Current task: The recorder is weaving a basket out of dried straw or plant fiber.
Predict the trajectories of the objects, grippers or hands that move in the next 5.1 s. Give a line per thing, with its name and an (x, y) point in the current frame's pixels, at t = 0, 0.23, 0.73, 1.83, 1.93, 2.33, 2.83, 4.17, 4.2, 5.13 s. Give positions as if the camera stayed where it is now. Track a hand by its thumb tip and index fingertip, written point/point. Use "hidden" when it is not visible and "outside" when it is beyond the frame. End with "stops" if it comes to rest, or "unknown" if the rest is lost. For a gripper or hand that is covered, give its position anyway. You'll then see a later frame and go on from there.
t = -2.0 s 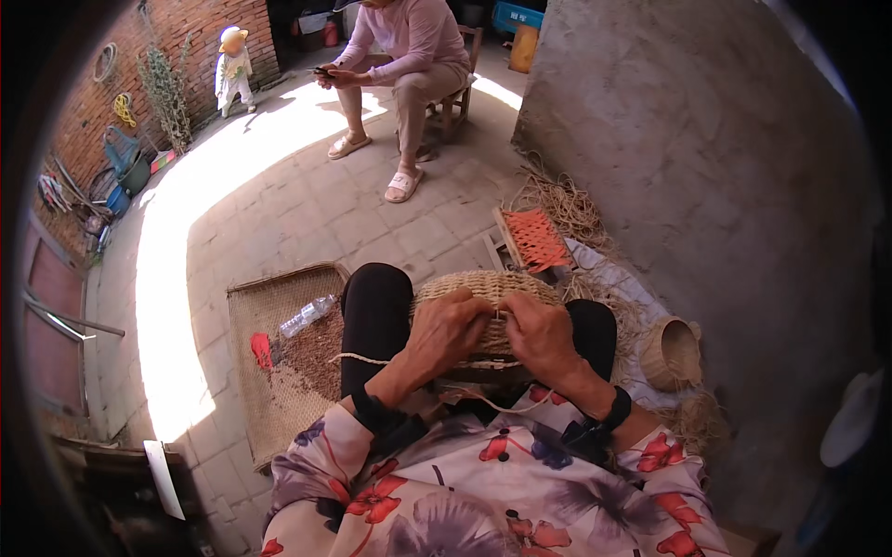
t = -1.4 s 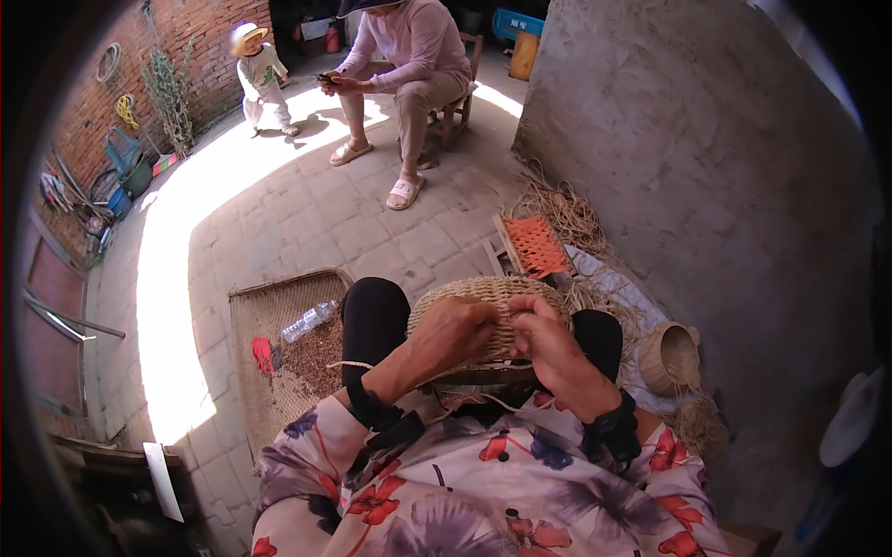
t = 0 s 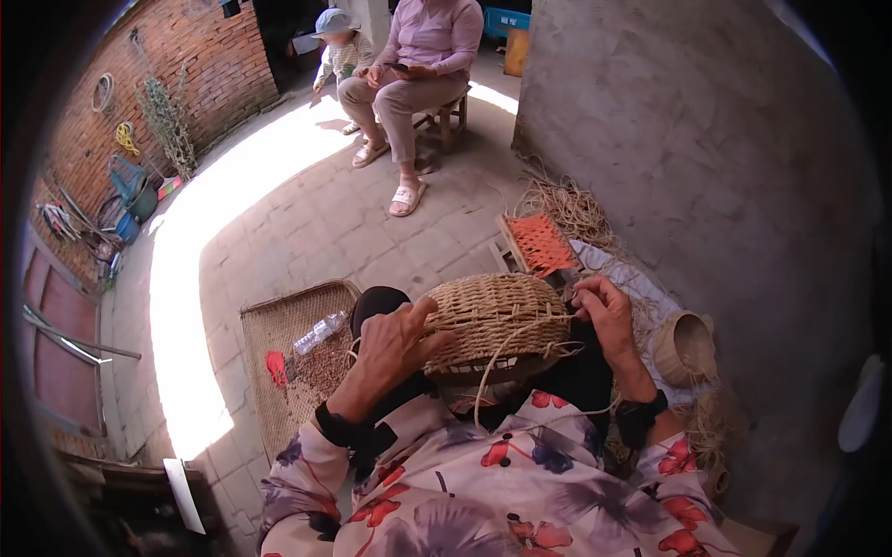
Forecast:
woven straw basket: (491, 320) (507, 317) (507, 317) (507, 317) (507, 317) (507, 317) (489, 319) (487, 312) (488, 312) (459, 332)
long twisted straw cord: (496, 356) (491, 353) (377, 359) (355, 326) (347, 272) (266, 429) (476, 370) (494, 394) (499, 395) (452, 387)
left hand: (440, 330)/(428, 309) (429, 328)/(411, 332) (241, 371)/(228, 364) (298, 365)/(297, 355) (310, 361)/(310, 341) (473, 437)/(472, 416) (461, 345)/(463, 334) (471, 333)/(473, 324) (472, 333)/(474, 324) (420, 321)/(419, 313)
right hand: (583, 291)/(576, 288) (584, 294)/(577, 292) (598, 308)/(594, 307) (594, 300)/(595, 299) (581, 285)/(590, 271) (430, 493)/(366, 327) (520, 365)/(501, 347) (491, 333)/(495, 330) (490, 336)/(493, 335) (473, 311)/(466, 296)

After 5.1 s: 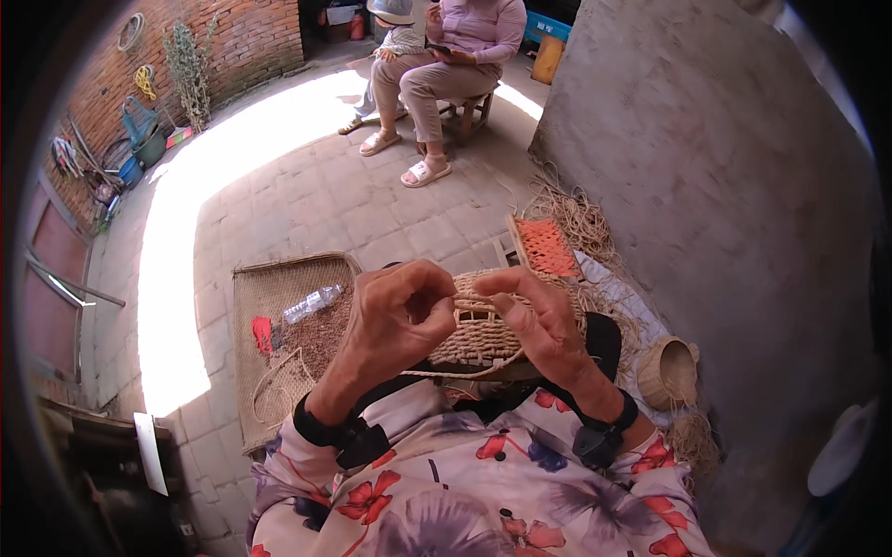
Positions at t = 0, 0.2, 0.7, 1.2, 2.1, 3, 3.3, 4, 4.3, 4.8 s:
woven straw basket: (482, 320) (482, 320) (488, 312) (493, 307) (485, 312) (490, 327) (488, 326) (509, 326) (495, 327) (511, 325)
long twisted straw cord: (467, 375) (457, 375) (362, 376) (362, 376) (479, 373) (458, 320) (366, 313) (391, 329) (343, 301) (395, 328)
left hand: (442, 304)/(443, 296) (438, 306)/(439, 298) (468, 318)/(468, 311) (466, 322)/(467, 315) (489, 319)/(488, 313) (428, 317)/(430, 306) (306, 287)/(294, 279) (487, 335)/(480, 328) (232, 281)/(224, 283) (493, 335)/(487, 330)
right hand: (499, 301)/(492, 285) (483, 318)/(471, 304) (493, 319)/(491, 311) (489, 326)/(480, 314) (524, 314)/(526, 296) (573, 322)/(575, 316) (574, 321)/(574, 316) (567, 321)/(566, 315) stops

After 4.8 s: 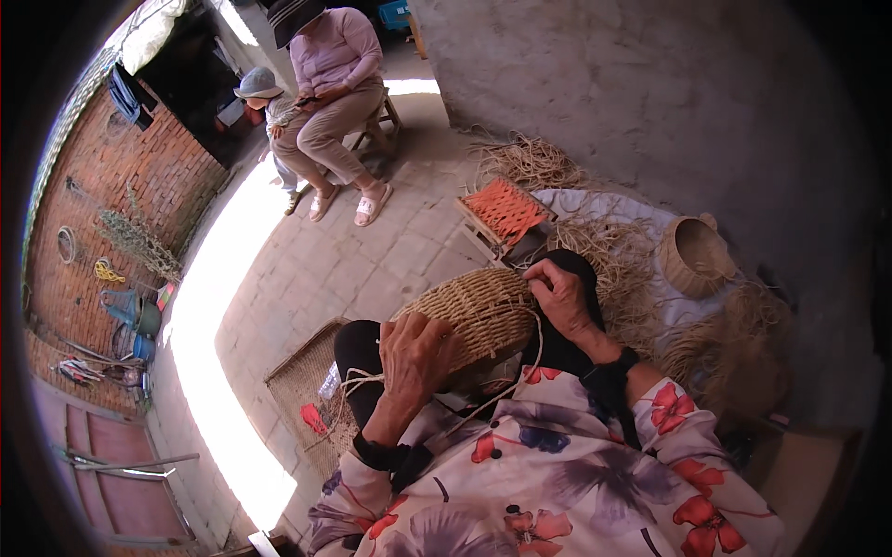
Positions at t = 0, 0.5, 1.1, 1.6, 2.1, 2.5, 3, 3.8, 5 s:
woven straw basket: (471, 317) (463, 324) (459, 321) (457, 327) (452, 327) (446, 331) (460, 319) (459, 320) (444, 329)
long twisted straw cord: (360, 377) (348, 379) (421, 359) (355, 399) (408, 383) (381, 385) (431, 408) (475, 365) (367, 402)
left hand: (452, 338)/(443, 337) (238, 422)/(238, 431) (420, 370)/(413, 374) (257, 366)/(258, 365) (395, 388)/(393, 389) (352, 397)/(354, 386) (412, 391)/(421, 388) (456, 346)/(458, 332) (445, 350)/(446, 338)
right hand: (534, 282)/(531, 276) (541, 284)/(537, 278) (533, 292)/(530, 288) (537, 294)/(532, 291) (520, 311)/(508, 308) (496, 310)/(487, 295) (420, 386)/(398, 375) (512, 307)/(506, 300) (481, 325)/(485, 319)

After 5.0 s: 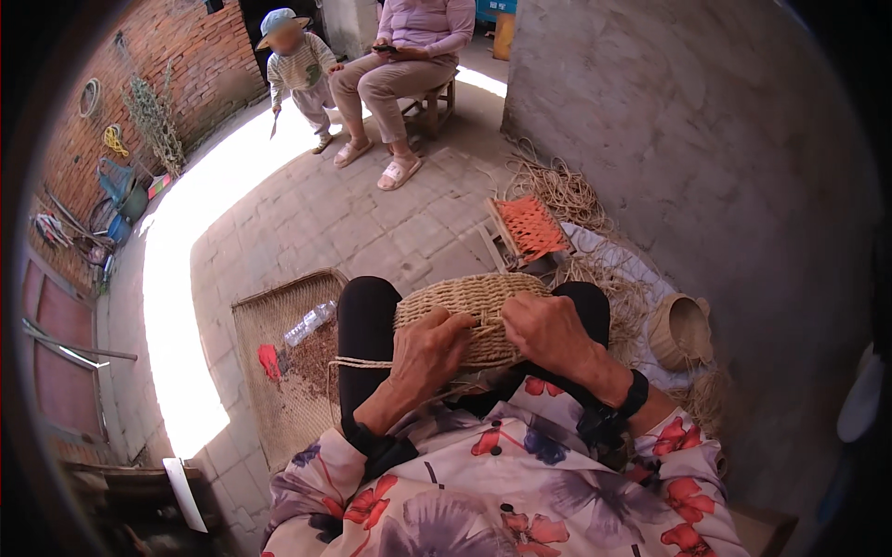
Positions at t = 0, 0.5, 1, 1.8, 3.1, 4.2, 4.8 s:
long twisted straw cord: (365, 363) (365, 361) (358, 364) (357, 365) (443, 368) (352, 365) (440, 393)
left hand: (464, 336)/(470, 324) (464, 336)/(467, 328) (485, 349)/(476, 348) (475, 353)/(480, 325) (405, 293)/(401, 285) (456, 330)/(461, 319) (452, 317)/(446, 309)
right hand: (507, 324)/(515, 319) (495, 327)/(503, 323) (497, 327)/(497, 323) (496, 328)/(496, 323) (455, 312)/(453, 301) (478, 325)/(472, 338) (511, 325)/(509, 286)

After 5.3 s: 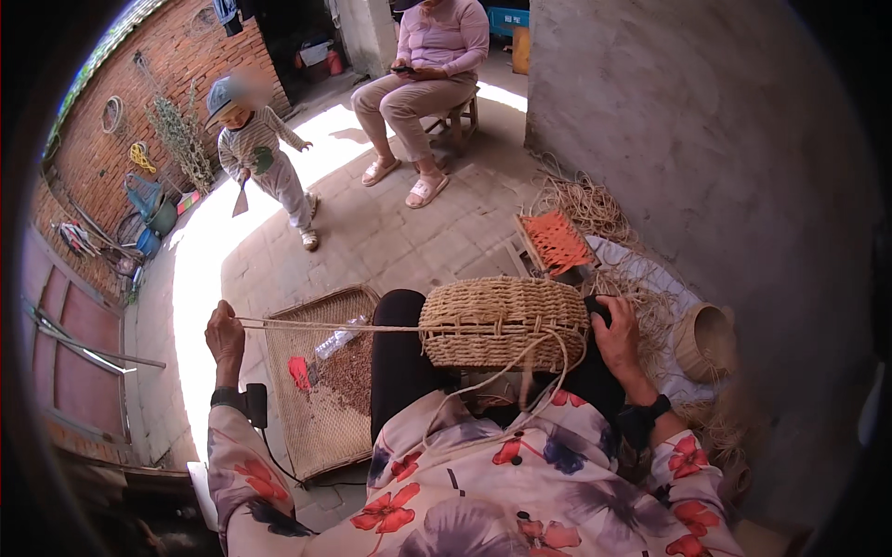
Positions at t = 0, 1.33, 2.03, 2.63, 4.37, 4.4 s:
long twisted straw cord: (383, 329) (379, 365) (396, 340) (382, 358) (478, 402) (479, 403)
left hand: (235, 318)/(236, 312) (293, 351)/(287, 341) (360, 348)/(364, 348) (307, 367)/(310, 369) (480, 337)/(480, 328) (481, 337)/(482, 328)
right hand: (597, 316)/(601, 301) (596, 316)/(596, 312) (595, 314)/(594, 309) (538, 342)/(528, 331) (523, 342)/(524, 341) (520, 342)/(522, 340)

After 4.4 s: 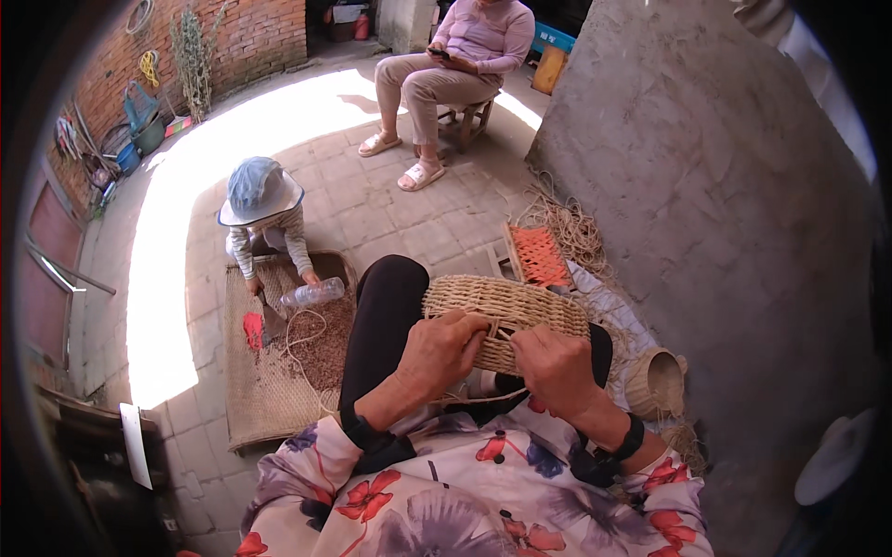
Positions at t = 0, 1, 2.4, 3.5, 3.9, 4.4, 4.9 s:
woven straw basket: (502, 315) (474, 316) (496, 319) (497, 314) (475, 317) (517, 366) (495, 367)
long twisted straw cord: (467, 398) (507, 417) (469, 402) (358, 400) (341, 412) (338, 402) (338, 402)
left hand: (479, 334)/(482, 326) (505, 338)/(504, 328) (474, 338)/(474, 330) (481, 337)/(481, 329) (440, 334)/(439, 324) (368, 318)/(371, 310) (383, 315)/(383, 306)
right hand: (519, 347)/(522, 345) (523, 337)/(520, 333) (517, 336)/(519, 331) (505, 335)/(494, 334) (525, 334)/(515, 302) (551, 296)/(551, 301) (537, 303)/(534, 307)

